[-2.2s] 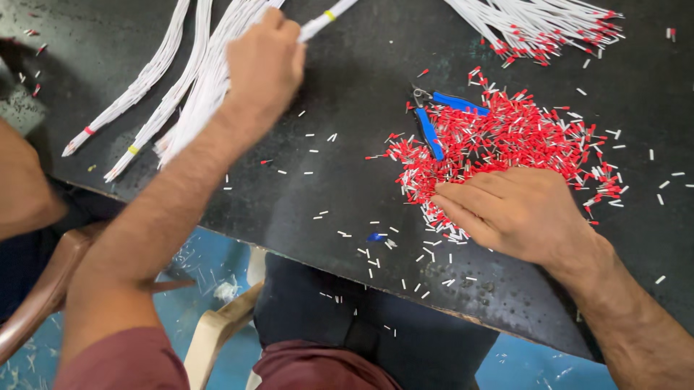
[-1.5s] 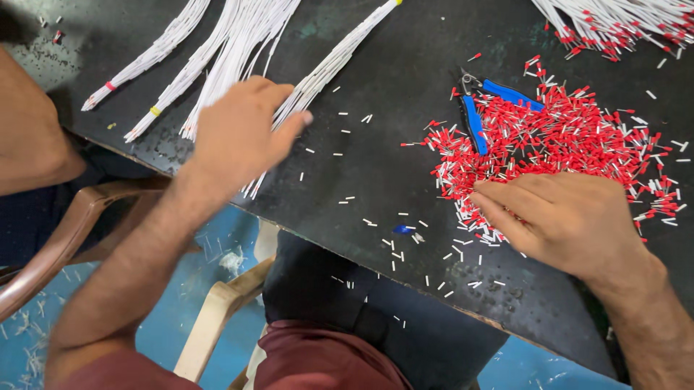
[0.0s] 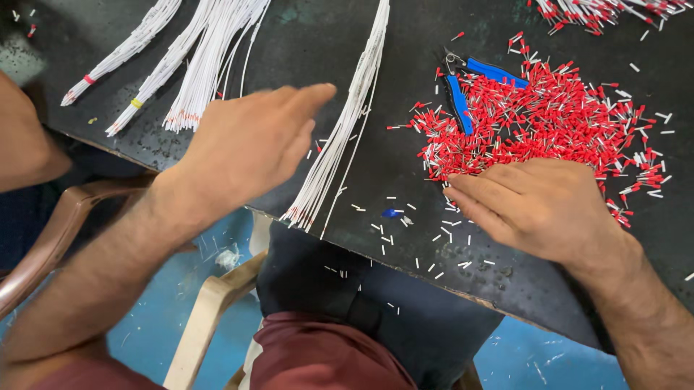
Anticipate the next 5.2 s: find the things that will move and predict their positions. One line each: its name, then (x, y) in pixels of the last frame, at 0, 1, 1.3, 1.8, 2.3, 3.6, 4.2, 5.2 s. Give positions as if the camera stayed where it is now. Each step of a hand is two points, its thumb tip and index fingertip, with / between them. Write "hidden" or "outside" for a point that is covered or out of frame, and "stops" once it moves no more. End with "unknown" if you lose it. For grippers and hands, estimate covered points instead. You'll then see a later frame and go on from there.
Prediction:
white wire bundle with yellow tape: (357, 100) (493, 56) (483, 59) (421, 69) (394, 77) (440, 82) (467, 92) (511, 171)
left hand: (307, 124)/(329, 83) (448, 152)/(492, 155) (450, 157)/(519, 187) (383, 148)/(435, 155) (361, 150)/(419, 176) (410, 168)/(467, 186) (434, 192)/(491, 197) outside/(657, 275)
right hand: (456, 192)/(459, 180) (649, 177)/(655, 161) (624, 186)/(629, 169) (539, 171)/(546, 156) (525, 178)/(527, 160) (619, 224)/(621, 207) (666, 247)/(667, 228) outside

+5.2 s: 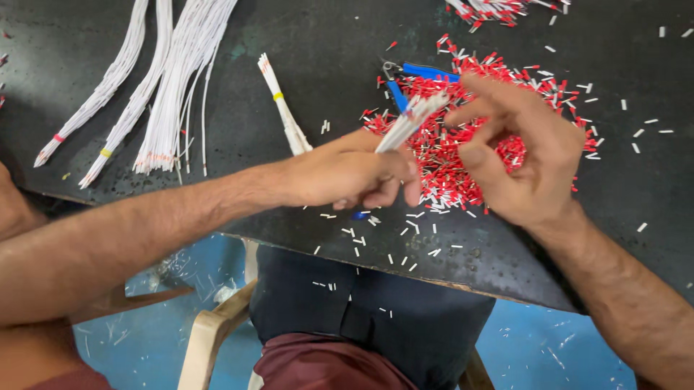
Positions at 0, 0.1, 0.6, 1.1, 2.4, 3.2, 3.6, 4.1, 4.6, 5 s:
white wire bundle with yellow tape: (300, 146) (310, 151) (315, 151) (281, 98) (280, 105) (270, 107) (279, 111) (281, 117) (273, 108) (280, 118)
left hand: (409, 165)/(408, 201) (421, 185)/(421, 218) (461, 183)/(464, 210) (412, 125)/(430, 143) (385, 85)/(386, 94) (368, 77)/(380, 96) (377, 100)/(387, 107) (383, 99)/(382, 109) (372, 87)/(379, 111) (375, 108)/(383, 123)
right hand: (457, 147)/(469, 81) (523, 160)/(516, 53) (501, 138)/(425, 72) (416, 94)/(409, 83) (428, 88)/(422, 76) (415, 49)/(413, 41) (419, 100)/(406, 88) (465, 64)/(461, 71) (423, 77)/(421, 51) (422, 112)/(418, 102)

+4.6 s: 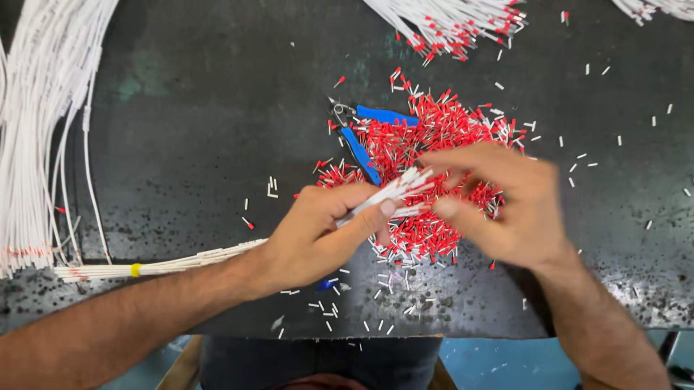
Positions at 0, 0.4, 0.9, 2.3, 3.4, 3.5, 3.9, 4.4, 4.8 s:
white wire bundle with yellow tape: (249, 248) (255, 245) (253, 247) (250, 246) (255, 249) (254, 249) (256, 244) (259, 241) (265, 238)
left hand: (384, 211)/(389, 229) (384, 226)/(390, 234) (384, 233)/(380, 235) (380, 204)/(382, 205) (387, 222)/(372, 233) (388, 217)/(375, 229) (392, 239)/(409, 223) (392, 242)/(399, 233) (387, 211)/(395, 208)
right hand: (446, 197)/(440, 162) (434, 217)/(429, 207) (443, 227)/(436, 220) (493, 155)/(480, 159) (536, 153)/(513, 154) (507, 192)/(493, 182) (422, 225)/(414, 207) (433, 228)/(435, 226) (479, 240)/(475, 239)

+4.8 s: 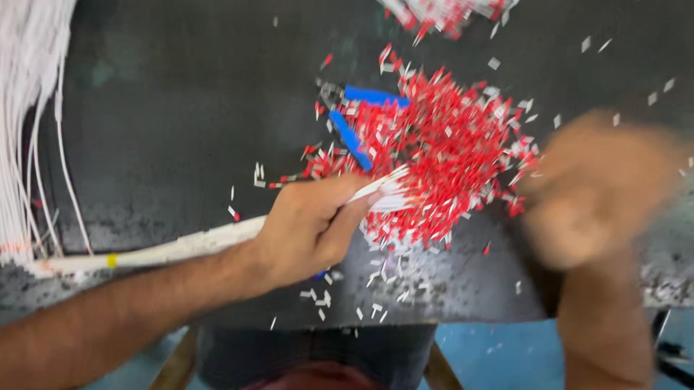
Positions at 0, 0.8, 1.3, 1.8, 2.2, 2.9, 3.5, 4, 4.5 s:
white wire bundle with yellow tape: (245, 230) (235, 226) (252, 229) (247, 244) (232, 236) (238, 230) (233, 231) (234, 235) (239, 237)
left hand: (373, 200)/(381, 196) (378, 227)/(376, 219) (397, 254)/(381, 251) (378, 201)/(377, 208) (347, 196)/(366, 191) (369, 214)/(378, 214) (373, 229)/(388, 210) (359, 198)/(368, 192) (367, 219)/(386, 196)
right hand: (469, 229)/(465, 227) (416, 217)/(419, 198) (417, 238)/(452, 225) (471, 246)/(474, 225) (421, 183)/(419, 151) (438, 214)/(417, 160) (439, 208)/(441, 195) (482, 163)/(481, 145) (440, 205)/(417, 182)

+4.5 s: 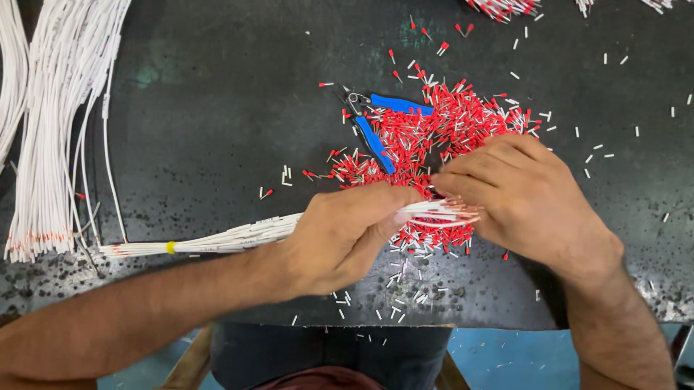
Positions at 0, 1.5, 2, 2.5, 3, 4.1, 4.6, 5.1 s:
white wire bundle with yellow tape: (280, 226) (261, 228) (265, 224) (265, 226) (263, 228) stops
left hand: (400, 213)/(419, 192) (382, 202)/(385, 190) (383, 194)/(392, 182) (385, 193)/(397, 178) (378, 200)/(385, 196) (385, 186)/(387, 174) stops
right hand: (466, 205)/(444, 182) (478, 161)/(477, 150) (479, 164)/(474, 152) (474, 171)/(471, 159) (433, 194)/(439, 160) (474, 173)/(479, 159) (486, 160)/(487, 146) (483, 171)/(484, 164)

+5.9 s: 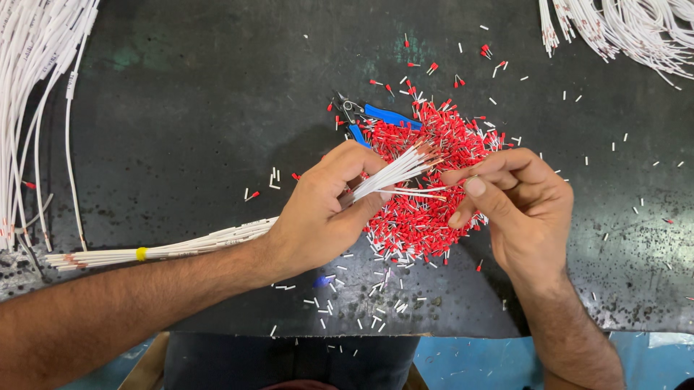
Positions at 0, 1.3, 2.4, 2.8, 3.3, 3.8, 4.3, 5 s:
right hand: (477, 184)/(478, 170) (422, 221)/(442, 191) (438, 204)/(448, 195) (427, 202)/(434, 184) (431, 197)/(429, 182) (455, 192)/(462, 158) (466, 181)/(463, 165) (465, 186)/(465, 169)

